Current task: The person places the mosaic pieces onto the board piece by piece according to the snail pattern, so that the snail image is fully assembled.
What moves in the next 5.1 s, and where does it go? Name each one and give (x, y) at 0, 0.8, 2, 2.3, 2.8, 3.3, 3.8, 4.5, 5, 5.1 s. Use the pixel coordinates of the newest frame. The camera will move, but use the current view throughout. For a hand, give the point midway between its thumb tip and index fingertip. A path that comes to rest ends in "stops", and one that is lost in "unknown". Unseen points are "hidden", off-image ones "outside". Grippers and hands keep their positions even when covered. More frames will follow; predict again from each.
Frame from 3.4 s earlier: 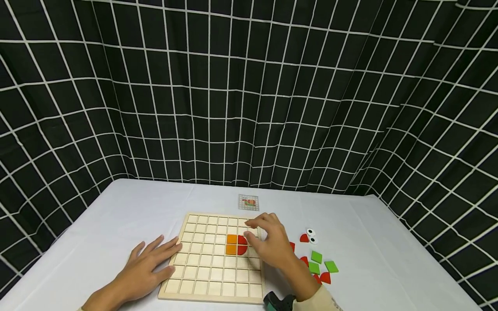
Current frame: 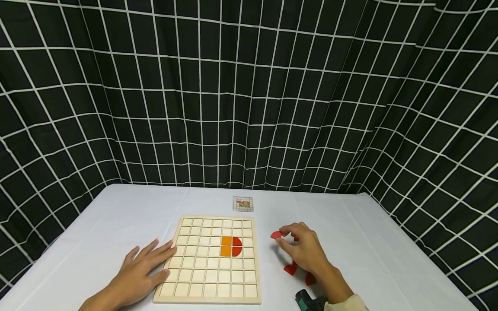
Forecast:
red quarter-circle tile: (276, 235) (259, 223) (215, 225) (213, 233) (214, 240) stops
right hand: (283, 237) (265, 224) (222, 226) (220, 233) (221, 238) (222, 235) (235, 222) (277, 219) (297, 232) (297, 235)

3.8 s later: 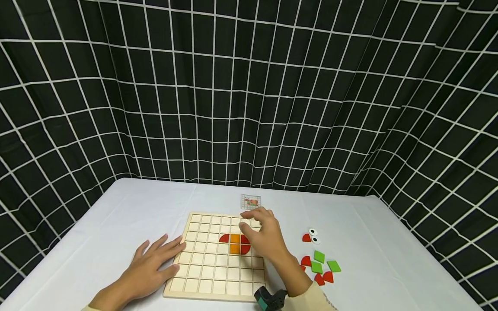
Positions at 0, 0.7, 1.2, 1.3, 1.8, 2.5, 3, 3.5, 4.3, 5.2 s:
red quarter-circle tile: (303, 269) (303, 269) (303, 269) (303, 269) (303, 269) (299, 268) (296, 263) (295, 261) (270, 243) (233, 235)
right hand: (245, 221) (289, 219) (308, 233) (309, 236) (300, 261) (297, 268) (296, 267) (296, 263) (273, 245) (236, 237)

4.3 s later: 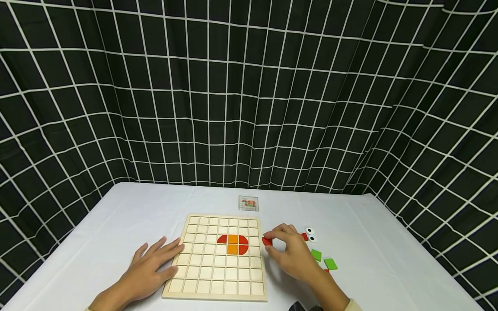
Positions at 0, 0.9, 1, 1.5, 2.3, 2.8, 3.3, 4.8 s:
red quarter-circle tile: (267, 242) (230, 235) (227, 235) (220, 244) (221, 248) stops
right hand: (270, 244) (233, 237) (230, 237) (221, 245) (222, 249) (224, 246) (246, 228) (332, 242)

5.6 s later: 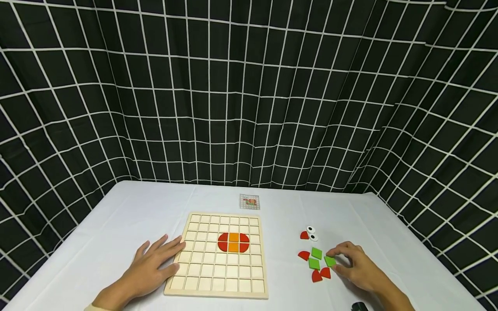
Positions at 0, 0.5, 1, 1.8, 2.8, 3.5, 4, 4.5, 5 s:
green square tile: (331, 261) (330, 249) (318, 237) (270, 231) (236, 247) (233, 257) stops
right hand: (335, 264) (334, 250) (322, 238) (274, 235) (240, 250) (236, 257) (236, 258) (242, 249) (281, 233)

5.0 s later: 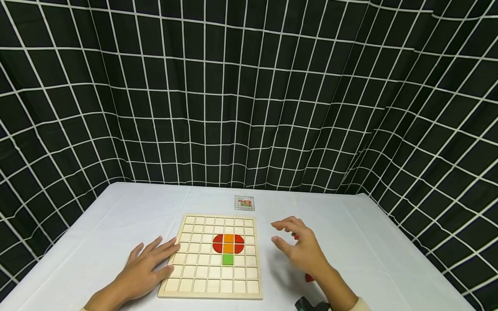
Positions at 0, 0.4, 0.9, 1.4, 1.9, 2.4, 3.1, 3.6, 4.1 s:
red quarter-circle tile: (319, 272) (319, 272) (319, 272) (319, 272) (320, 268) (320, 268) (312, 250) (289, 241) (258, 240)
right hand: (276, 233) (311, 238) (326, 255) (321, 269) (320, 268) (320, 269) (312, 251) (289, 242) (258, 242)

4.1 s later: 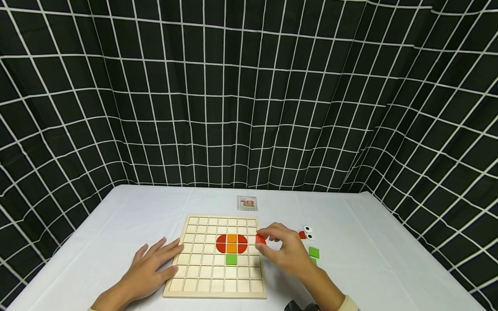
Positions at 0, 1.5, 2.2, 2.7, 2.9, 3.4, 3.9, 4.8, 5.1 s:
red quarter-circle tile: (261, 239) (242, 259) stops
right hand: (261, 241) (243, 259) (260, 247) (292, 241) (300, 242) (317, 246) (320, 250) (322, 249) (321, 244)

